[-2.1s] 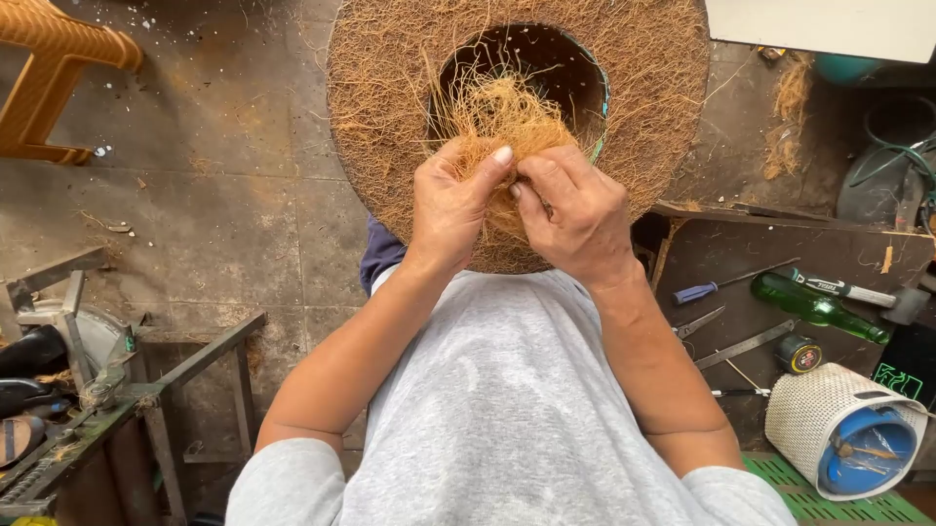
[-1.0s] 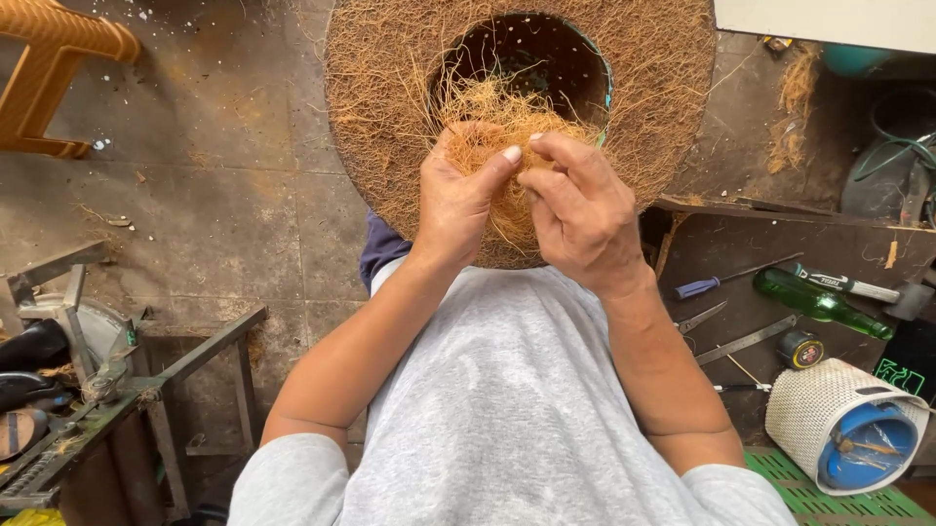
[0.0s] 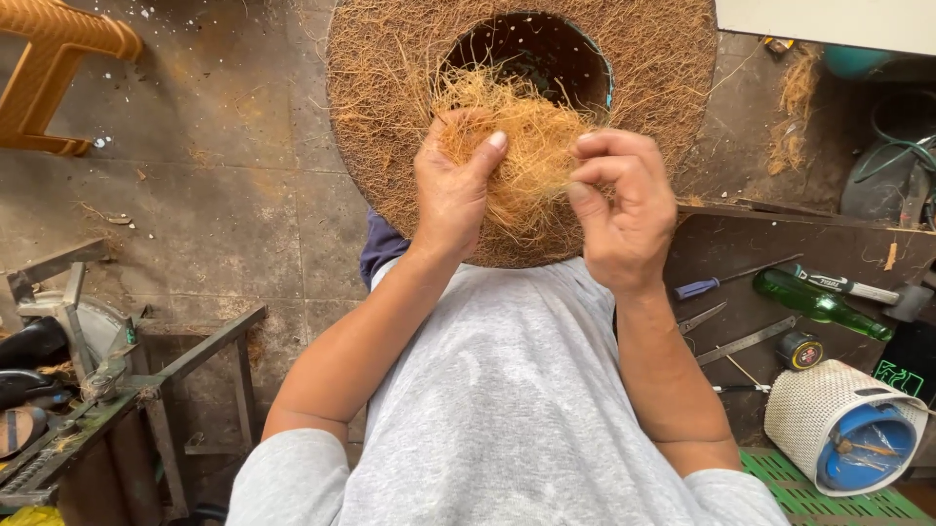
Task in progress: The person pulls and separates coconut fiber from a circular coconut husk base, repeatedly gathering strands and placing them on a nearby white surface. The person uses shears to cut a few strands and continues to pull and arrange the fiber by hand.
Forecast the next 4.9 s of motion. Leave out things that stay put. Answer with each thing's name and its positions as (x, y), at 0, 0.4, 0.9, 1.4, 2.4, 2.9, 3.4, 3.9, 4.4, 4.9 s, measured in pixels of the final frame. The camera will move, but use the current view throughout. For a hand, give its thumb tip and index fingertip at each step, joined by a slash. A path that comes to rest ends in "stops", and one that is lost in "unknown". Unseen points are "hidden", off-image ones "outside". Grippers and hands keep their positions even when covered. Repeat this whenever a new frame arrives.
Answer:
bunch of coconut fiber: (519, 153) (511, 142) (546, 148) (538, 141) (540, 163) (533, 152) (558, 141) (549, 147) (576, 168) (760, 139)
small coconut fiber tuft: hidden hidden hidden hidden hidden hidden hidden hidden (432, 95) (175, 80)
left hand: (499, 139)/(485, 115) (487, 132)/(466, 113) (540, 159)/(525, 116) (516, 160)/(491, 92) (477, 123)/(490, 140) (492, 121)/(475, 87) (513, 154)/(516, 150) (508, 150)/(511, 146) (420, 101)/(422, 105) (164, 83)/(145, 91)
right hand: (574, 171)/(575, 181) (779, 142)/(788, 147) (638, 163)/(646, 96) (571, 143)/(568, 152) (568, 126)/(571, 123) (520, 148)/(533, 114) (528, 152)/(570, 93) (508, 189)/(504, 139) (566, 196)/(557, 170) (739, 153)/(743, 106)

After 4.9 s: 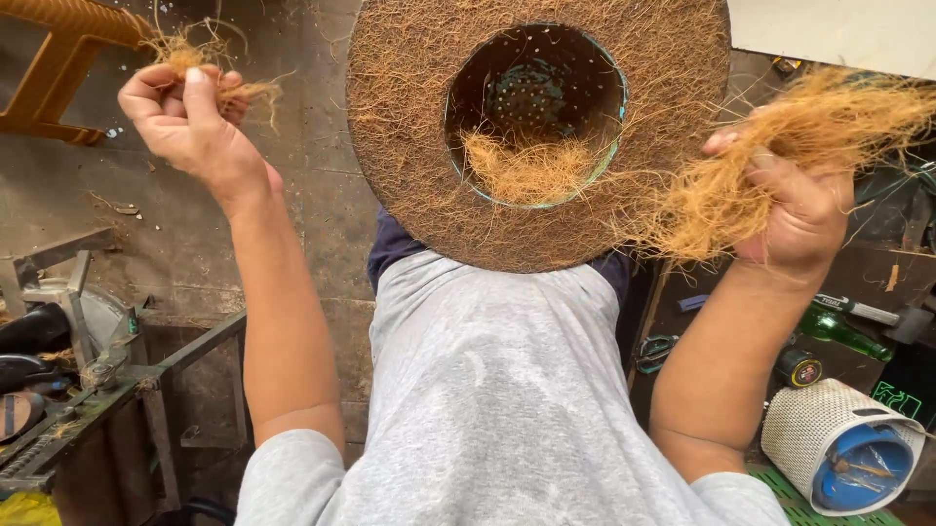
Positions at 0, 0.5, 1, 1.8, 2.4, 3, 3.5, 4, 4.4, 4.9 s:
bunch of coconut fiber: (775, 153) (761, 146) (567, 89) (542, 146) (549, 168) (535, 172) (534, 135) (575, 96) (519, 100) (543, 151)
left hand: (194, 73)/(175, 79) (299, 141)/(282, 124) (539, 136)/(531, 88) (476, 144)/(448, 98) (509, 181)/(516, 165) (495, 178)/(505, 163) (539, 205)/(548, 196) (553, 244)/(532, 186) (550, 241)/(525, 199) (515, 69)/(535, 78)
right hand: (754, 166)/(760, 120) (747, 137)/(797, 98) (581, 103)/(589, 64) (610, 147)/(617, 140) (594, 175)/(590, 164) (593, 176)/(553, 164) (621, 136)/(580, 110) (642, 99)/(630, 78) (586, 106)/(589, 97) (575, 123)/(574, 103)

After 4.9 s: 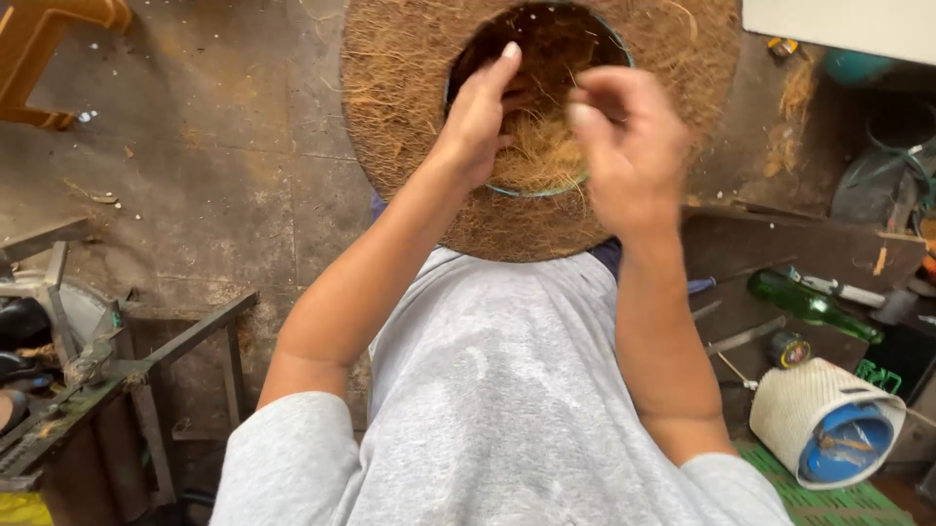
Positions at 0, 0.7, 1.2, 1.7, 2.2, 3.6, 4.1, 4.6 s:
bunch of coconut fiber: (541, 134) (527, 143) (530, 150) (527, 150) (518, 154) (521, 152) (545, 152) (559, 155)
left hand: (514, 46)/(532, 57) (484, 160)/(491, 157) (500, 159)/(512, 156) (489, 171)/(489, 183) (528, 167)/(499, 113) (466, 146)/(455, 137) (545, 232)/(555, 145) (563, 230)/(559, 146)
right hand: (579, 104)/(577, 83) (560, 164)/(551, 166) (553, 163)/(544, 164) (573, 166)/(558, 170) (515, 164)/(526, 115) (545, 178)/(510, 167) (588, 157)/(581, 164) (628, 125)/(617, 132)

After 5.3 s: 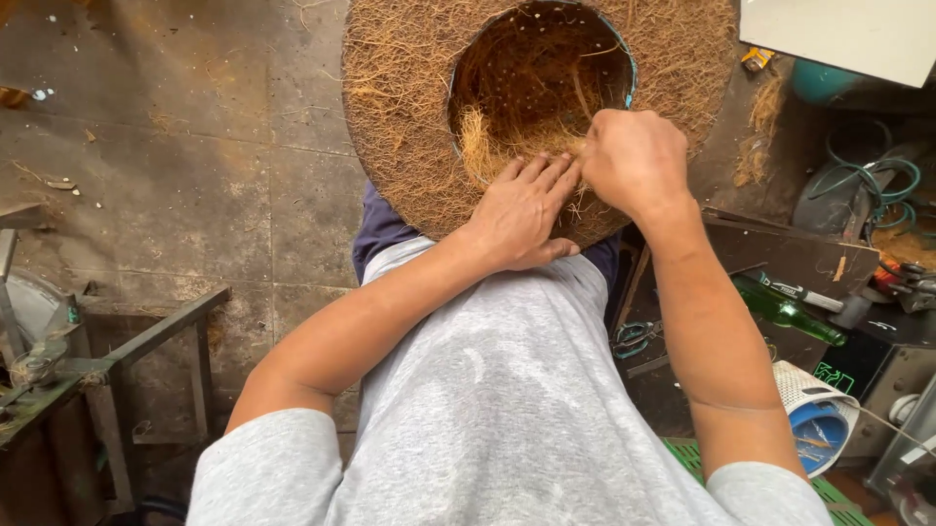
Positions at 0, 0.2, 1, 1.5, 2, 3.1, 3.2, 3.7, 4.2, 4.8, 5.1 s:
bunch of coconut fiber: (534, 143) (541, 143) (557, 153) (520, 169) (531, 161) stops
left hand: (580, 251)/(581, 158) (581, 247)/(580, 157) (548, 177)/(531, 132) (530, 208)/(478, 132) outside outside outside outside outside outside outside
right hand: (589, 140)/(598, 156) (616, 123)/(619, 140) (624, 126)/(622, 88) (526, 195)/(541, 159) outside outside outside outside outside outside outside

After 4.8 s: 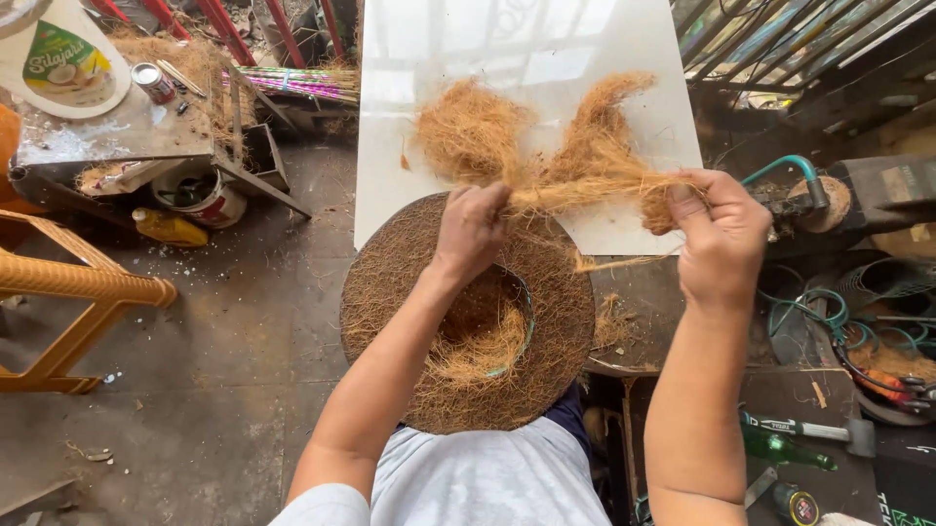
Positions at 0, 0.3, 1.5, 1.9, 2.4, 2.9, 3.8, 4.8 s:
bunch of coconut fiber: (622, 190) (772, 184) (479, 319) (491, 306) (476, 287) (483, 300) (478, 287) (515, 279)
left hand: (507, 208)/(512, 213) (458, 160)/(463, 175) (436, 322)/(434, 313) (452, 307)/(449, 302) (486, 309)/(467, 279) (410, 291)/(418, 283) (461, 299)/(458, 296) (450, 289)/(439, 277)
right hand: (672, 183)/(667, 178) (809, 214)/(822, 193) (535, 312)/(533, 319) (528, 302)/(529, 291) (510, 302)/(513, 294) (565, 279)/(560, 276) (488, 301)/(490, 290) (507, 285)/(505, 276)

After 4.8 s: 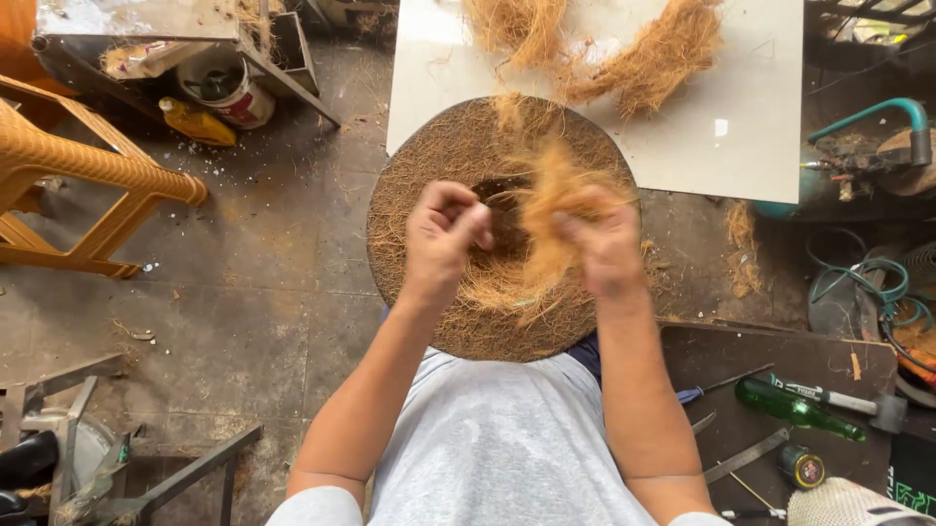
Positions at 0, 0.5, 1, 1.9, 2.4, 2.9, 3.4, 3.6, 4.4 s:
bunch of coconut fiber: (559, 205) (530, 207) (541, 213) (533, 179) (464, 155) (406, 157) (477, 180) (481, 181) (484, 186)
coarse coconut fiber strand: hidden hidden hidden hidden (519, 214) (567, 202) (756, 230) (719, 224) (556, 233)
left hand: (484, 209)/(473, 194) (459, 191)/(461, 202) (475, 205)/(475, 211) (547, 223)/(547, 201) (473, 161)/(464, 146) (421, 161)/(407, 153) (494, 214)/(492, 199) (492, 215)/(489, 197) (545, 249)/(547, 240)
right hand: (549, 211)/(548, 201) (600, 188)/(598, 186) (567, 196)/(560, 199) (550, 201)/(540, 179) (525, 257)/(518, 255) (596, 237)/(600, 199) (756, 230)/(802, 202) (722, 220)/(751, 202) (570, 230)/(584, 217)

